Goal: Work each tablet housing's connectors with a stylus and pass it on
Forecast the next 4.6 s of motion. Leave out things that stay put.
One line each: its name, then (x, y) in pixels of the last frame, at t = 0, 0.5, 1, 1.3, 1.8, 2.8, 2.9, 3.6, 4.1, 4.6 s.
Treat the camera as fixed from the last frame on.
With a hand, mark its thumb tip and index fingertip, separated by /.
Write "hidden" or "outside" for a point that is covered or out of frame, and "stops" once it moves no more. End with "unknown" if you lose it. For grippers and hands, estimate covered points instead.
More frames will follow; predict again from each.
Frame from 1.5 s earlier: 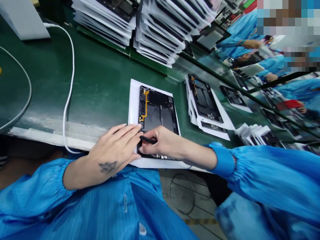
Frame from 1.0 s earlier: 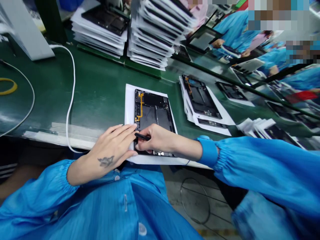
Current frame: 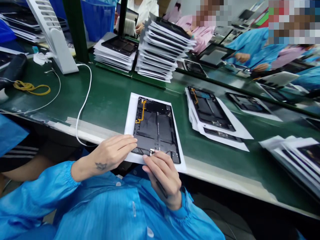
black stylus: (159, 184) (178, 164) (162, 149) (160, 150) (179, 167) (144, 161) (143, 161) (158, 146) (139, 138) (137, 136)
left hand: (127, 149)/(137, 146) (134, 154)/(143, 147) (135, 153)/(144, 146) (129, 153)/(138, 149) (138, 152)/(147, 147) (122, 147)/(132, 145) (123, 147)/(132, 145) (123, 146)/(131, 146) (125, 149)/(132, 148) (123, 151)/(130, 150)
right hand: (145, 164)/(140, 157) (158, 156)/(153, 151) (148, 146)/(143, 147) (145, 145)/(139, 148) (162, 158)/(156, 156) (143, 155)/(133, 147) (143, 156)/(133, 147) (145, 144)/(146, 150) (133, 149)/(144, 149) (127, 149)/(142, 148)

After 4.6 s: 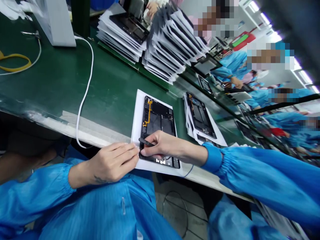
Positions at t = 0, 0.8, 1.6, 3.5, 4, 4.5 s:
black stylus: (148, 143) (147, 143) (153, 142) hidden (207, 134) (202, 133)
black tablet housing on white sheet: (159, 130) (159, 130) (159, 130) (137, 15) (159, 16) (159, 16)
left hand: (132, 160)/(139, 157) (135, 162)/(138, 159) (128, 160)/(136, 157) outside (178, 110)/(189, 114) (179, 126)/(186, 130)
right hand: (138, 158)/(152, 156) (142, 152)/(153, 154) (144, 150)/(150, 155) unknown

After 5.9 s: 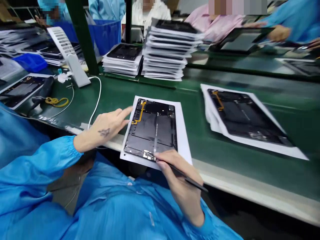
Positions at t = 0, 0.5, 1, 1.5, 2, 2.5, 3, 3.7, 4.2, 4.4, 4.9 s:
black stylus: (185, 177) (181, 176) (140, 166) (143, 164) (143, 163) (139, 170) (135, 166) (135, 166) (135, 166) (139, 166) (153, 184)
left hand: (126, 123)/(132, 115) (130, 158)/(125, 156) (127, 155)/(127, 156) (127, 146)/(131, 140) (130, 147)/(132, 148) (124, 144)/(129, 147) (117, 145)/(127, 141) (119, 151)/(128, 142) (114, 144)/(125, 141) (114, 144)/(124, 141) (122, 147)/(131, 140)
right hand: (158, 160)/(152, 159) (161, 161)/(155, 153) (142, 154)/(130, 150) (138, 150)/(133, 154) (137, 149)/(133, 155) (142, 155)/(132, 148) (135, 152)/(129, 146) (134, 154)/(128, 146) (134, 154)/(129, 147) (137, 154)/(130, 143) (137, 161)/(134, 156)

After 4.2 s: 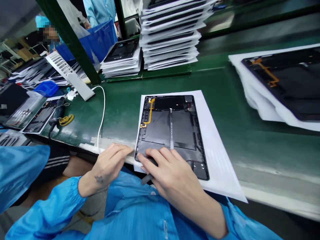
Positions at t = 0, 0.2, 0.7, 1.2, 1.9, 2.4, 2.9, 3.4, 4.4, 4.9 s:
black stylus: (149, 177) (152, 180) (172, 204) (168, 204) (170, 206) (168, 203) (167, 204) (167, 203) (163, 175) (162, 176)
left hand: (122, 154)/(133, 149) (123, 154)/(133, 150) (132, 156)/(140, 147) (132, 156)/(140, 148) (132, 155)/(140, 148) (137, 156)/(142, 151) (143, 155)/(139, 159) (144, 157)/(144, 158) (137, 148)/(140, 148) (140, 151)/(139, 151)
right hand: (145, 163)/(139, 155) (148, 165)/(138, 153) (149, 174)/(145, 167) (149, 176)/(146, 169) (151, 177)/(147, 171) (151, 174)/(146, 168) (151, 176)/(147, 168) (152, 175)/(148, 167) (155, 157)/(149, 162) (154, 157)/(148, 162)

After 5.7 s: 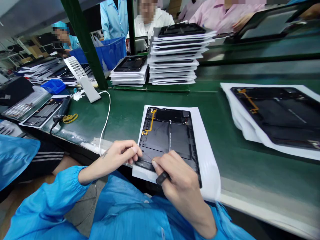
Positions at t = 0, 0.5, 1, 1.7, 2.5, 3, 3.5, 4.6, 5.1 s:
black stylus: (163, 177) (163, 178) (157, 173) (152, 178) (145, 181) (146, 181) (145, 181) (154, 175) (180, 220)
left hand: (141, 148)/(139, 157) (143, 153)/(141, 157) (142, 147)/(139, 156) (140, 154)/(141, 157) (135, 159)/(137, 160) (126, 161)/(137, 156) (128, 164)/(137, 156) (127, 156)/(138, 150) (139, 169)/(145, 144)
right hand: (161, 163)/(153, 171) (158, 163)/(152, 170) (155, 161)/(146, 165) (152, 162)/(144, 165) (150, 165)/(140, 164) (151, 166)/(139, 164) (150, 166)/(139, 165) (151, 166)/(144, 155) (154, 164)/(137, 155)

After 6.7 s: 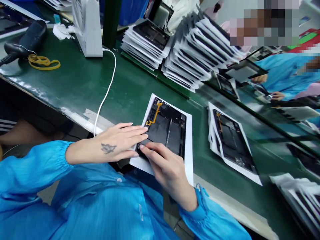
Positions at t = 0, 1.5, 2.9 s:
left hand: (138, 154)/(148, 137) (163, 158)/(157, 160) (159, 158)/(154, 160)
right hand: (149, 154)/(138, 149) (169, 161)/(161, 161) (182, 162)/(176, 160)

